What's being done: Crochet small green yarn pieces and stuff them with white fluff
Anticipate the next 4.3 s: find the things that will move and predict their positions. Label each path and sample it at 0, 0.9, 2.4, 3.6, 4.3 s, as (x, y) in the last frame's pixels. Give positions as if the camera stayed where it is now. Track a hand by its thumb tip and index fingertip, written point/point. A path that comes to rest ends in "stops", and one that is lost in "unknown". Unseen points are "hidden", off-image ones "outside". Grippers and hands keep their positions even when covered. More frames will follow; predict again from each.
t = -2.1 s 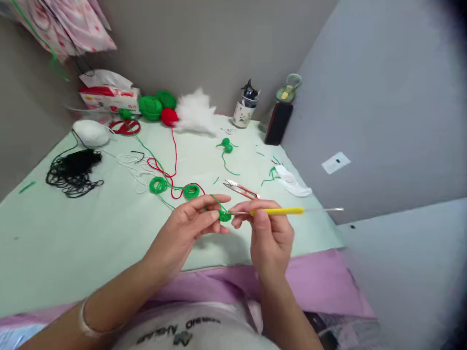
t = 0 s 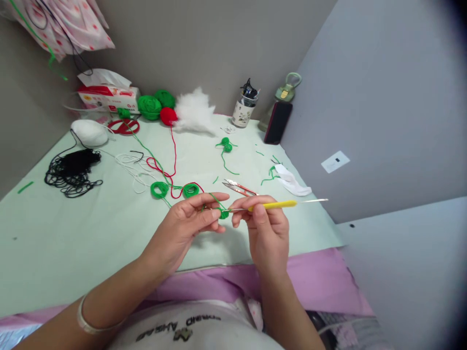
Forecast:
yellow-handled crochet hook: (276, 205) (277, 224) (279, 227) (270, 203) (278, 213)
small coil of green yarn: (159, 191) (163, 193) (166, 195) (171, 206) (171, 206)
left hand: (227, 208)/(230, 198) (223, 206)/(223, 193) (224, 209)/(226, 195) (232, 218)/(236, 200) (228, 203)/(226, 188)
right hand: (256, 203)/(243, 208) (252, 213)/(240, 211) (247, 217)/(234, 212) (260, 200)/(249, 208) (252, 207)/(240, 206)

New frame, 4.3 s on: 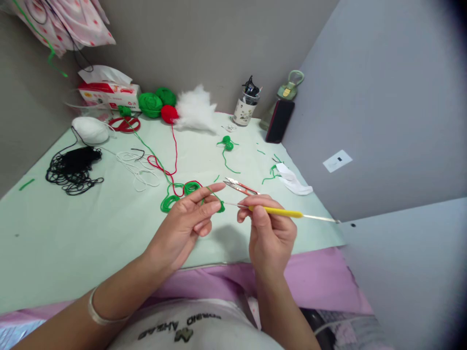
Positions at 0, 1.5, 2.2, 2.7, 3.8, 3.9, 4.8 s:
yellow-handled crochet hook: (279, 212) (273, 255) (274, 235) (289, 220) (248, 266) (244, 263) (269, 222)
small green crochet piece: (220, 206) (221, 212) (228, 215) (223, 211) (214, 204) (217, 205) (209, 202)
left hand: (228, 202)/(227, 186) (227, 213)/(225, 190) (235, 212)/(230, 194) (231, 207)/(230, 192) (222, 209)/(219, 187) (225, 209)/(220, 181) (217, 200)/(222, 189)
right hand: (253, 206)/(240, 205) (243, 230)/(227, 224) (244, 219)/(233, 213) (261, 212)/(246, 210) (226, 227)/(216, 216) (227, 223)/(213, 211) (237, 210)/(225, 203)

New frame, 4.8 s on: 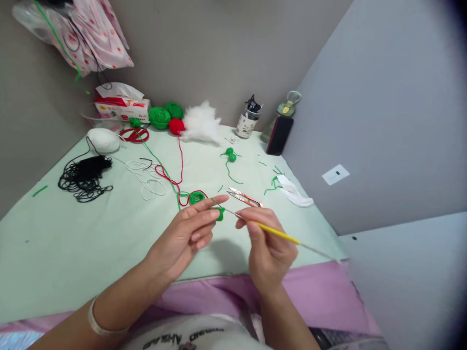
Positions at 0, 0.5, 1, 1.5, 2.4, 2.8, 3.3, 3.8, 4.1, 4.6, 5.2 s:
yellow-handled crochet hook: (277, 233) (272, 215) (265, 263) (271, 231) (267, 221) (276, 214) (281, 228) (272, 239) (269, 221) (274, 248) (270, 230)
small green crochet piece: (220, 213) (227, 219) (224, 220) (228, 221) (229, 223) (228, 222) (223, 218) (224, 217) (229, 220) (222, 218) (229, 221)
left hand: (228, 211)/(231, 201) (231, 215)/(232, 203) (231, 219)/(228, 195) (237, 219)/(233, 200) (233, 219)/(235, 203) (231, 220)/(233, 204) (229, 215)/(230, 202) (228, 212)/(231, 205) (234, 220)/(236, 204) (229, 218)/(228, 201) (237, 222)/(233, 202)
right hand: (246, 221)/(236, 215) (255, 212)/(241, 215) (234, 234)/(224, 226) (240, 220)/(231, 214) (244, 217)/(234, 215) (259, 212)/(246, 217) (253, 221)/(240, 217) (244, 224)/(234, 216) (245, 213)/(234, 212) (242, 232)/(231, 222) (240, 219)/(231, 215)

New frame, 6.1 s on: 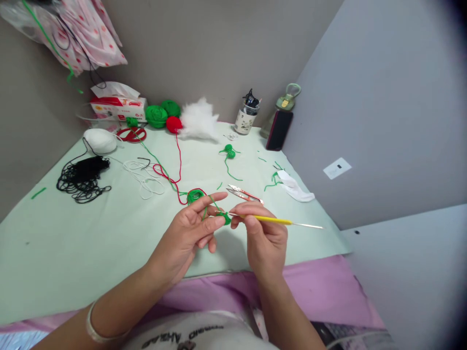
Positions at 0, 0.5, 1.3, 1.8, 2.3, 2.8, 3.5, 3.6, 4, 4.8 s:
yellow-handled crochet hook: (272, 220) (274, 227) (267, 257) (264, 256) (282, 228) (276, 210) (272, 254) (260, 261) (273, 220) (274, 213)
left hand: (233, 219)/(229, 195) (230, 224)/(227, 196) (229, 221)/(224, 193) (232, 220)/(224, 194) (231, 210)/(232, 199) (230, 214)/(231, 198) (223, 219)/(225, 201) (228, 222)/(225, 199) (233, 216)/(232, 196) (231, 216)/(234, 202)
right hand: (245, 215)/(237, 212) (245, 218)/(233, 219) (238, 231)/(231, 221) (240, 229)/(232, 221) (252, 217)/(243, 211) (259, 207)/(245, 212) (241, 232)/(228, 226) (232, 234)/(221, 224) (248, 213)/(238, 213) (252, 211)/(241, 211)

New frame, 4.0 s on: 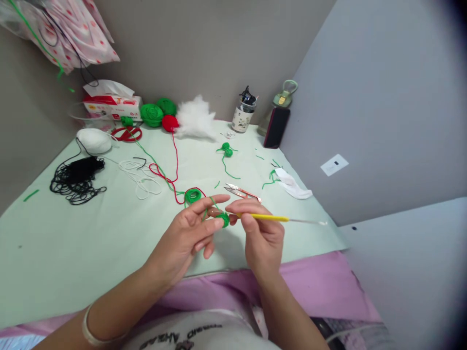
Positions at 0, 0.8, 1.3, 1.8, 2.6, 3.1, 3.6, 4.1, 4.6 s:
yellow-handled crochet hook: (269, 218) (271, 211) (272, 246) (269, 221) (270, 206) (268, 250) (271, 221) (268, 217) (282, 215)
left hand: (229, 215)/(229, 195) (227, 214)/(230, 200) (220, 218)/(223, 201) (231, 215)/(232, 196) (231, 215)/(232, 199) (224, 216)/(224, 199) (234, 217)/(231, 198) (230, 212)/(227, 195) (225, 209)/(224, 205)
right hand: (245, 211)/(234, 212) (248, 209)/(238, 210) (240, 230)/(228, 222) (244, 211)/(231, 211) (253, 205)/(241, 209) (237, 230)/(225, 219) (244, 212)/(232, 211) (245, 212)/(235, 211) (260, 210)/(247, 211)

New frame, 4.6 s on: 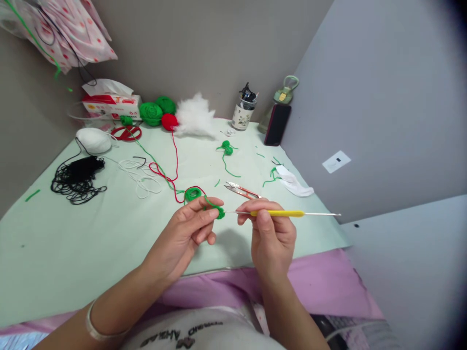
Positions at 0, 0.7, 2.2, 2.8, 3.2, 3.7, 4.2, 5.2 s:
yellow-handled crochet hook: (282, 213) (280, 211) (290, 227) (288, 227) (287, 228) (275, 210) (272, 220) (282, 218)
small green crochet piece: (220, 213) (221, 214) (224, 217) (224, 218) (224, 219) (229, 223) (229, 221) (221, 213)
left hand: (224, 208)/(223, 204) (225, 209)/(223, 208) (227, 213)/(226, 211) (226, 214)/(226, 212) (229, 214)/(227, 215) (234, 220)/(231, 198) (234, 229)/(220, 185) (227, 210)/(225, 193)
right hand: (259, 208)/(246, 210) (257, 207)/(244, 210) (264, 218)/(250, 214) (260, 218)/(246, 214) (256, 219)/(244, 216) (261, 209)/(248, 214) (248, 215)/(237, 214) (257, 213)/(242, 211)

